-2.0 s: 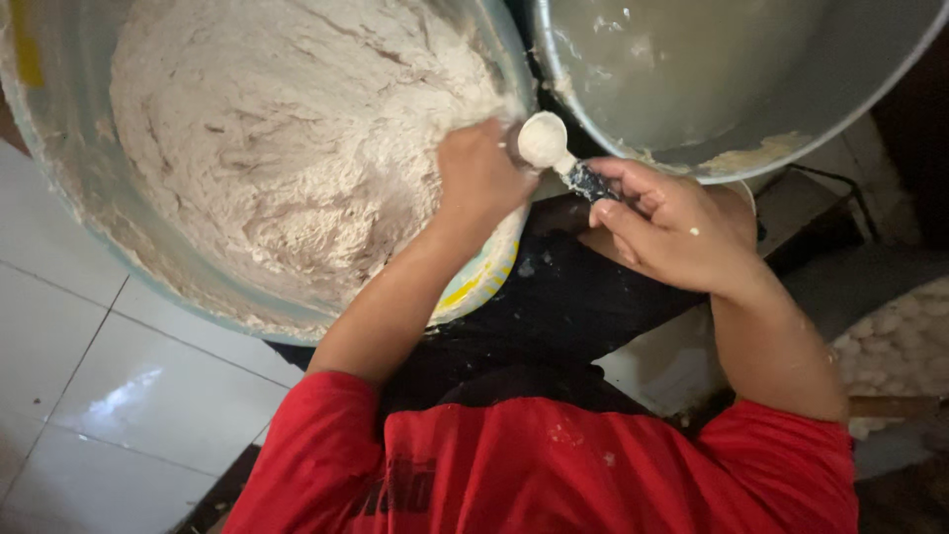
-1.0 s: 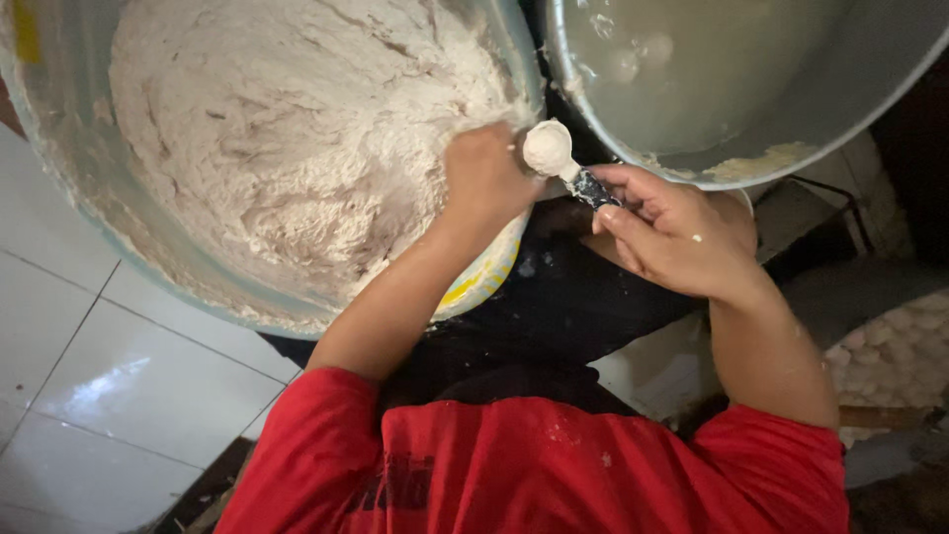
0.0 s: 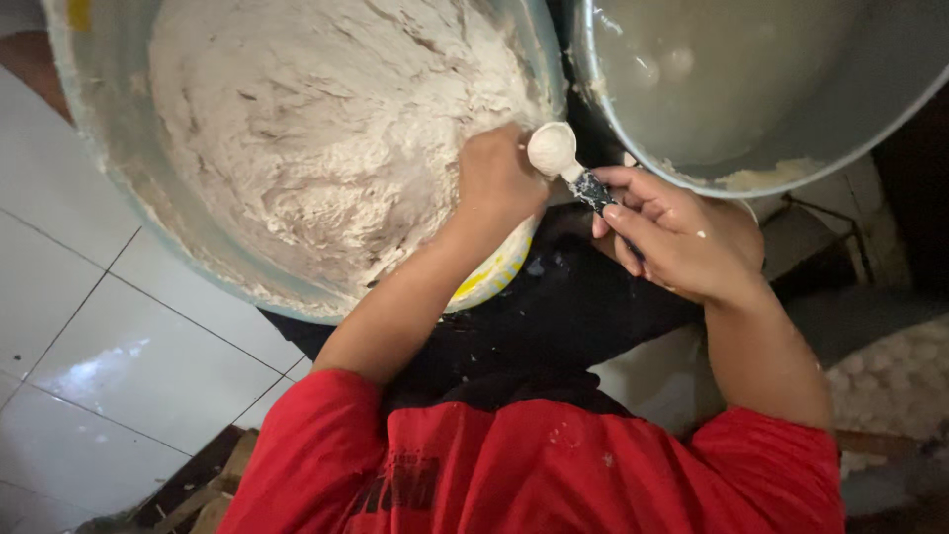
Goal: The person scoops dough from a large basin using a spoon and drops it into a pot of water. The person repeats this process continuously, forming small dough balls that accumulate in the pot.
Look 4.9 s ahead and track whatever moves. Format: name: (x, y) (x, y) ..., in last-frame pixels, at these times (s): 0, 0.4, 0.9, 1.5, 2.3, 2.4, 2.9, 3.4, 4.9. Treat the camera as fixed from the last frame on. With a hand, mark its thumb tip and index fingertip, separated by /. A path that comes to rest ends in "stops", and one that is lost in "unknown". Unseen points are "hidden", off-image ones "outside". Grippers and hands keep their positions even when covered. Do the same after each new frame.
white scoop spoon with black handle: (578, 177) (691, 57) outside (606, 113) (588, 128) (597, 120) (672, 60) (605, 111) (650, 97)
left hand: (546, 165)/(525, 151) (415, 148)/(367, 137) (559, 80)/(540, 80) (559, 109)/(525, 95) (570, 114)/(552, 99) (564, 106)/(536, 97) (556, 93)/(536, 95) (564, 111)/(526, 109) (554, 119)/(532, 124)
right hand: (611, 209)/(589, 182) (697, 68)/(684, 36) (748, 32)/outside (643, 151)/(621, 119) (618, 169)/(610, 117) (632, 161)/(615, 116) (686, 112)/(678, 63) (638, 157)/(622, 109) (668, 140)/(655, 103)

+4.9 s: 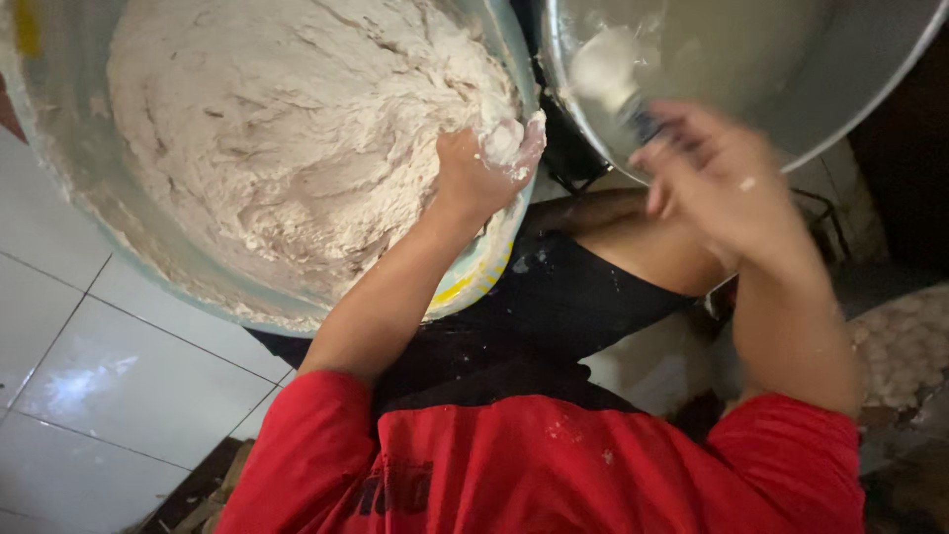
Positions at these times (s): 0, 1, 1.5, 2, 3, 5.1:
white scoop spoon with black handle: (632, 108) (754, 14) (823, 275) (853, 386) (885, 410) hidden
wooden-handled skimmer ladle: (903, 440) (903, 440) (834, 403) (799, 385) (842, 406) (887, 404)
left hand: (538, 132)/(517, 137) (506, 144)/(483, 153) (443, 127)/(421, 108) (446, 125)/(425, 114) (441, 123)/(431, 107) outside
right hand: (651, 152)/(638, 114) (754, 52)/outside unknown

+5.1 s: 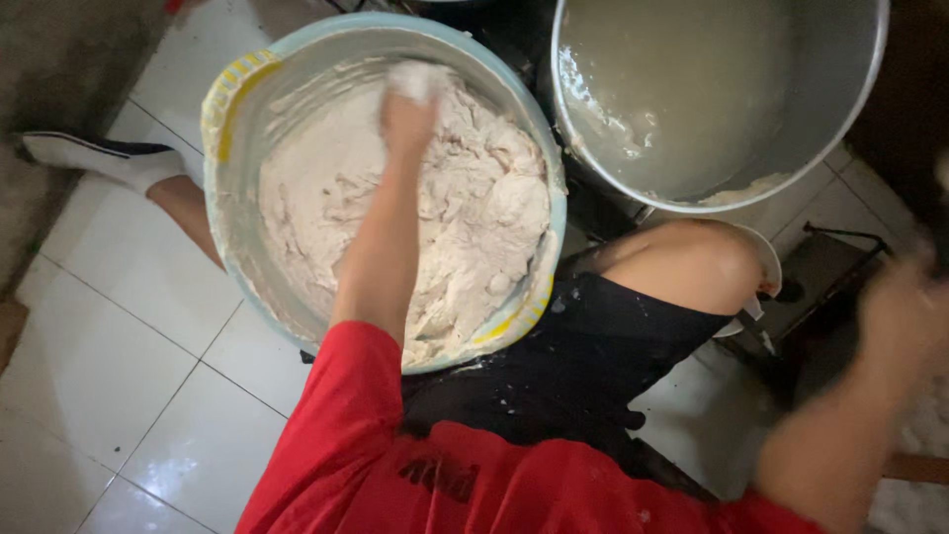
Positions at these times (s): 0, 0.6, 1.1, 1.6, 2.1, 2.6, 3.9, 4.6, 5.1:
white scoop spoon with black handle: hidden (553, 161) (599, 126) (556, 167) (603, 122) (537, 190) (630, 80) (551, 176) (594, 141)
left hand: (439, 81)/(402, 83) (526, 169)/(510, 164) (528, 167)/(496, 180) (534, 170)/(516, 163) (529, 176)/(493, 196) (532, 195)/(517, 184) (503, 179)/(487, 195) (520, 190)/(495, 186) (511, 177)/(500, 175)
right hand: (889, 222)/(928, 204) (578, 179)/(571, 156) (620, 162)/(613, 132) (589, 190)/(578, 158) (628, 156)/(617, 120) (559, 215)/(545, 177) (644, 110)/(648, 90) (574, 198)/(563, 170) (609, 171)/(606, 146)

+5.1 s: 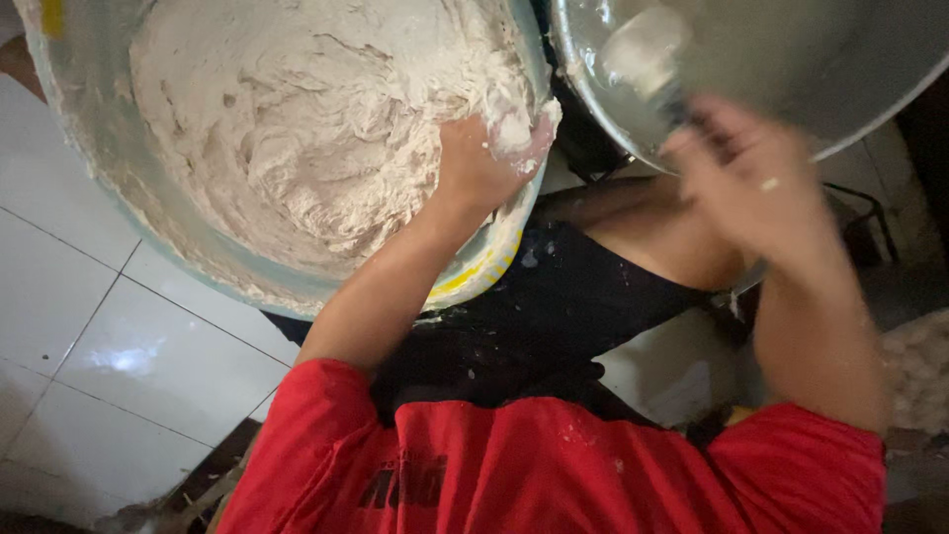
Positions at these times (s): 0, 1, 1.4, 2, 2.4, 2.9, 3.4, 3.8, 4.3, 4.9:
white scoop spoon with black handle: (669, 98) (669, 106) (568, 168) (745, 27) (712, 86) (587, 160) (722, 96) (590, 169) (722, 99) (581, 155)
left hand: (544, 126)/(528, 119) (549, 137)/(531, 134) (548, 154)/(522, 141) (535, 147)/(498, 138) (542, 119)/(531, 108) (555, 147)/(523, 133) (553, 121)/(540, 119) (568, 153)/(550, 134) (552, 130)/(529, 139) (545, 150)/(508, 135)
right hand: (682, 148)/(680, 105) (675, 158)/(671, 108) (594, 209)/(577, 168) (761, 68)/(777, 22) (719, 129)/(726, 98) (614, 198)/(596, 155) (719, 139)/(719, 100) (611, 208)/(602, 159) (723, 136)/(734, 98) (611, 182)/(593, 154)

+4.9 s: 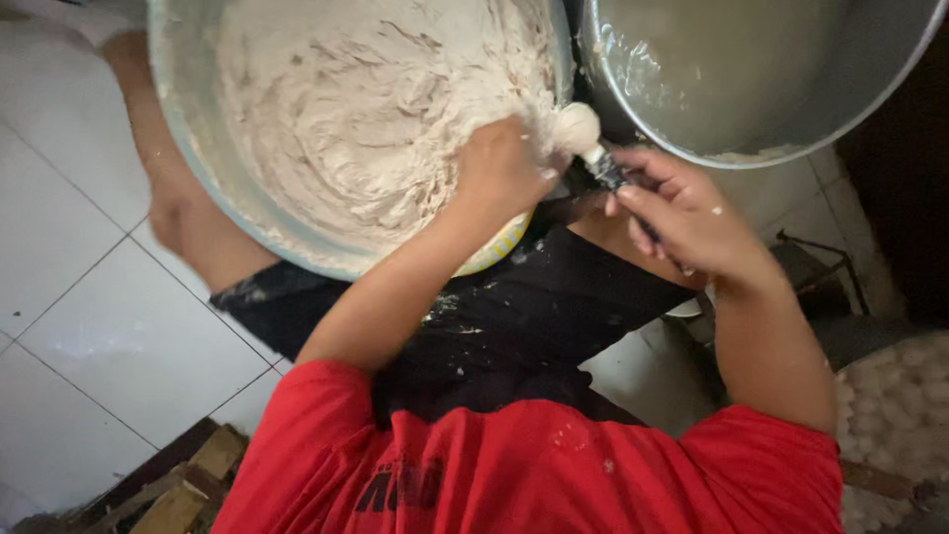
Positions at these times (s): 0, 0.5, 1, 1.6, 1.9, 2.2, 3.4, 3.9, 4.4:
white scoop spoon with black handle: (599, 162) (767, 17) (810, 14) (655, 95) (597, 113) (677, 96) (748, 86) (608, 132) outside
left hand: (560, 157)/(526, 141) (435, 178)/(412, 163) (552, 136)/(494, 126) (579, 80)/(560, 77) (573, 108)/(557, 93) (576, 95)/(527, 101) (589, 90)/(562, 98) (564, 131)/(546, 109) (555, 74)/(507, 85)
right hand: (626, 189)/(609, 163) (765, 57)/(786, 13) (793, 66)/(827, 23) (681, 129)/(667, 116) (628, 148)/(623, 97) (697, 143)/(691, 104) (748, 125)/(758, 89) (634, 170)/(618, 140) (777, 31)/outside

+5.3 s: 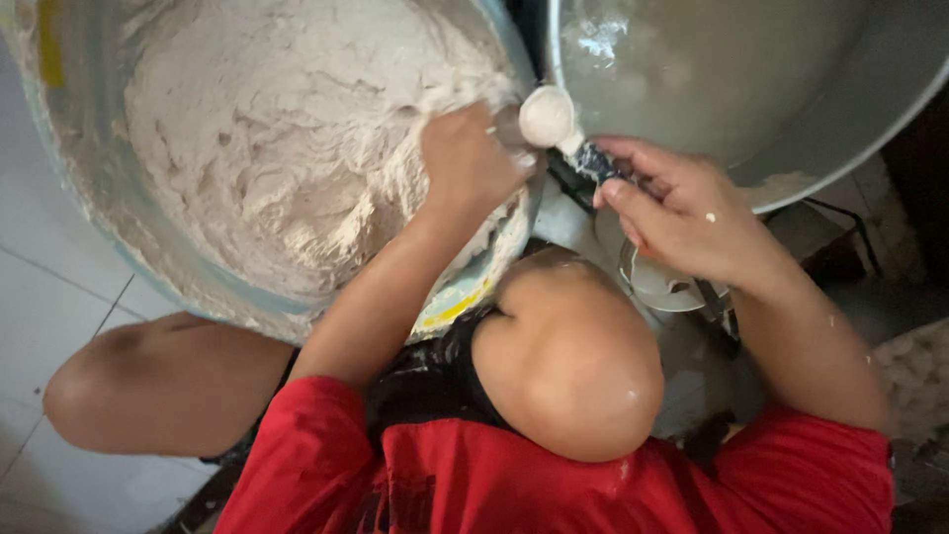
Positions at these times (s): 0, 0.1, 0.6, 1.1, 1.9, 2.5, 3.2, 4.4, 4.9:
white scoop spoon with black handle: (578, 151) (627, 103) (596, 132) (655, 57) (568, 149) outside (558, 153) (597, 115) hidden
left hand: (531, 138)/(504, 127) (543, 123)/(501, 128) (547, 124)/(521, 120) (548, 125)/(493, 137) (541, 140)/(519, 119) (502, 135)/(475, 129) (529, 137)/(504, 127) (432, 115)/(409, 110) (302, 283)/(295, 284)
right hand: (617, 191)/(595, 150) (653, 157)/(639, 104) (634, 176)/(624, 124) (668, 118)/(673, 52) (603, 188)/(579, 152) (684, 32)/outside (595, 188)/(575, 158) (577, 172)/(557, 133) unknown

